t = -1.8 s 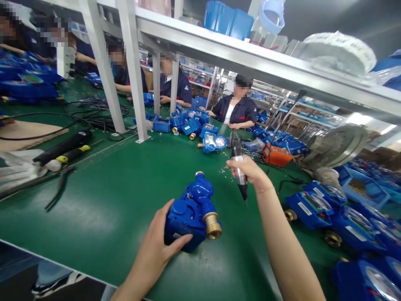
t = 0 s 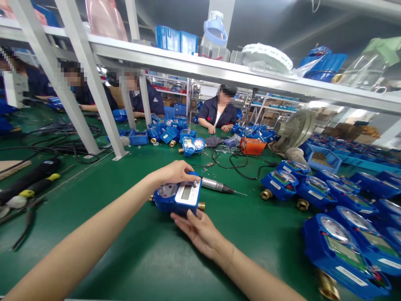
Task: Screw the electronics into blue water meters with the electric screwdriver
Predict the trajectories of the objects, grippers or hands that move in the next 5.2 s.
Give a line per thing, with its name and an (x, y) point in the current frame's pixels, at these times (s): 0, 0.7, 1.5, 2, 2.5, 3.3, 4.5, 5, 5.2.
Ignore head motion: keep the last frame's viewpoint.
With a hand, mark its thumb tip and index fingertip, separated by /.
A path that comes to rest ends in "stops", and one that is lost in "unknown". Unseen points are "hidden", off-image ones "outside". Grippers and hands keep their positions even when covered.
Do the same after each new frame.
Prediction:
blue water meter with brass fittings: (177, 196) (177, 196) (180, 194) (181, 192) (179, 195) (175, 209) (181, 213) stops
black and silver electric screwdriver: (214, 186) (214, 186) (214, 186) (214, 186) (211, 183) (235, 151) (224, 139) (215, 137) (206, 133)
blue meter display cover: (188, 194) (195, 188) (193, 155) (215, 163) (213, 158) (213, 158) hidden hidden hidden
left hand: (200, 179)/(192, 180) (193, 202)/(205, 171) (199, 162)/(197, 150) (223, 166)/(218, 155) (182, 178)/(186, 181) (165, 205)/(161, 202) (170, 215)/(164, 208) stops
right hand: (186, 215)/(182, 207) (184, 215)/(198, 176) (186, 216)/(199, 177) (187, 214)/(199, 176) (208, 182)/(207, 172) (221, 146)/(225, 139) (197, 143)/(203, 138) (186, 146)/(193, 144) (174, 146)/(185, 145)

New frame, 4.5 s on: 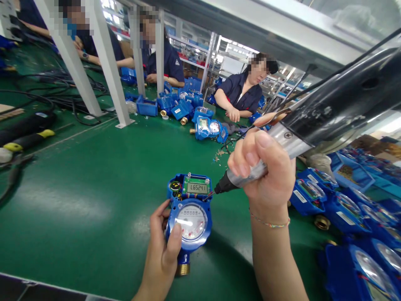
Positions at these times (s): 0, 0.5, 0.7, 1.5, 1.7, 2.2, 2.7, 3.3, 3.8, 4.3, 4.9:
blue water meter with brass fittings: (190, 215) (190, 215) (190, 216) (195, 214) (195, 214) (194, 214) (193, 214) (176, 208) (179, 202) (156, 168) (133, 172)
black and silver electric screwdriver: (298, 134) (285, 127) (277, 116) (214, 88) (210, 89) (210, 90) (238, 87) (220, 171) (223, 179) stops
left hand: (177, 218)/(168, 201) (177, 217)/(169, 201) (177, 218)/(168, 201) (176, 220)/(167, 202) (177, 221)/(167, 202) (175, 221)/(167, 201) (175, 219)/(167, 201) (162, 207)/(165, 192) (189, 231)/(179, 189) (147, 191)/(177, 188) (144, 194)/(132, 159)
right hand: (256, 134)/(271, 126) (236, 134)/(249, 133) (218, 132)/(233, 133) (172, 88)/(182, 78) (166, 92)/(177, 86) (164, 94)/(179, 97) (205, 76)/(215, 78) (215, 177)/(221, 169) (214, 182)/(216, 174) (219, 181)/(217, 172) (215, 180)/(214, 171)

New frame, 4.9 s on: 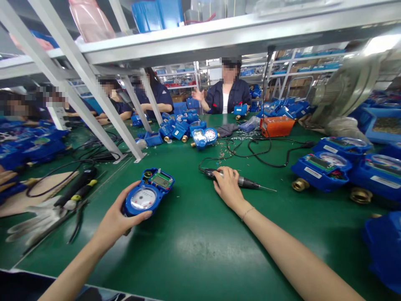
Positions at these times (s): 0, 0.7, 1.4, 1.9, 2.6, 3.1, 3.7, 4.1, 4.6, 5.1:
blue water meter with brass fittings: (148, 193) (131, 178) (122, 170) stops
black and silver electric screwdriver: (229, 179) (229, 179) (229, 179) (229, 179) (229, 179) (233, 178) (276, 131) (290, 115) (302, 109) (284, 116)
blue water meter with brass fittings: (204, 137) (204, 137) (204, 137) (203, 136) (177, 171) (197, 211) (196, 210) (196, 209) (188, 198) (188, 198)
left hand: (152, 206)/(141, 182) (130, 180)/(122, 173) (184, 148)/(178, 134) (213, 142)/(215, 128) (172, 177)/(191, 162) (197, 228)/(217, 249) (177, 205)/(176, 182) (191, 197)/(194, 186) (183, 187)/(196, 183) (183, 187)/(194, 184)
right hand: (216, 181)/(213, 173) (216, 182)/(212, 175) (221, 179)/(223, 170) (220, 178)/(225, 170) (221, 179)/(226, 170) (231, 179)/(230, 171) (257, 124)/(263, 122) (270, 104)/(275, 102) (279, 98)/(280, 99) (260, 108)/(262, 106)

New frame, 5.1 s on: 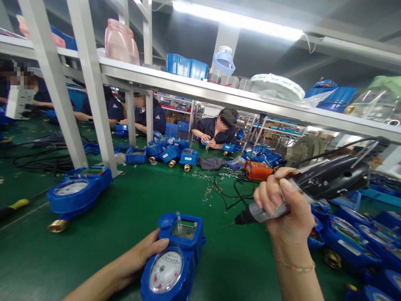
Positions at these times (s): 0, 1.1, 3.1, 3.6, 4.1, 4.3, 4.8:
black and silver electric screwdriver: (298, 192) (279, 209) (224, 219) (218, 215) (222, 222) (219, 218) (227, 223)
blue water meter with brass fittings: (174, 257) (182, 271) (179, 253) (176, 253) (178, 252) (175, 255) (177, 257)
left hand: (170, 238)/(179, 231) (177, 246)/(181, 230) (170, 257)/(182, 225) stops
right hand: (281, 182)/(281, 179) (251, 206)/(258, 211) (194, 216)/(202, 213) (184, 217)/(196, 218) (187, 225)/(195, 215) (190, 225)/(195, 219) (196, 231)/(205, 228)

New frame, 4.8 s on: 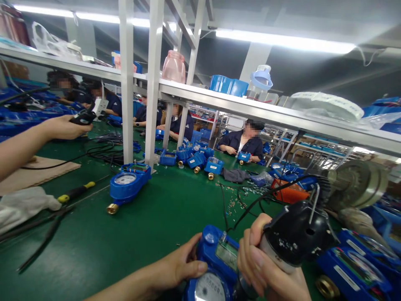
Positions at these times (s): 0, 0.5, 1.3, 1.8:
black and silver electric screwdriver: (285, 247) outside (283, 210) (285, 209)
blue water meter with brass fittings: (214, 268) (211, 284) stops
left hand: (206, 267)/(213, 234) (209, 262)/(209, 238) (210, 258)/(209, 240) (211, 262)/(211, 242)
right hand: (254, 246)/(256, 245) (363, 237)/(378, 229) (262, 213)/(266, 211) (266, 212)/(269, 211)

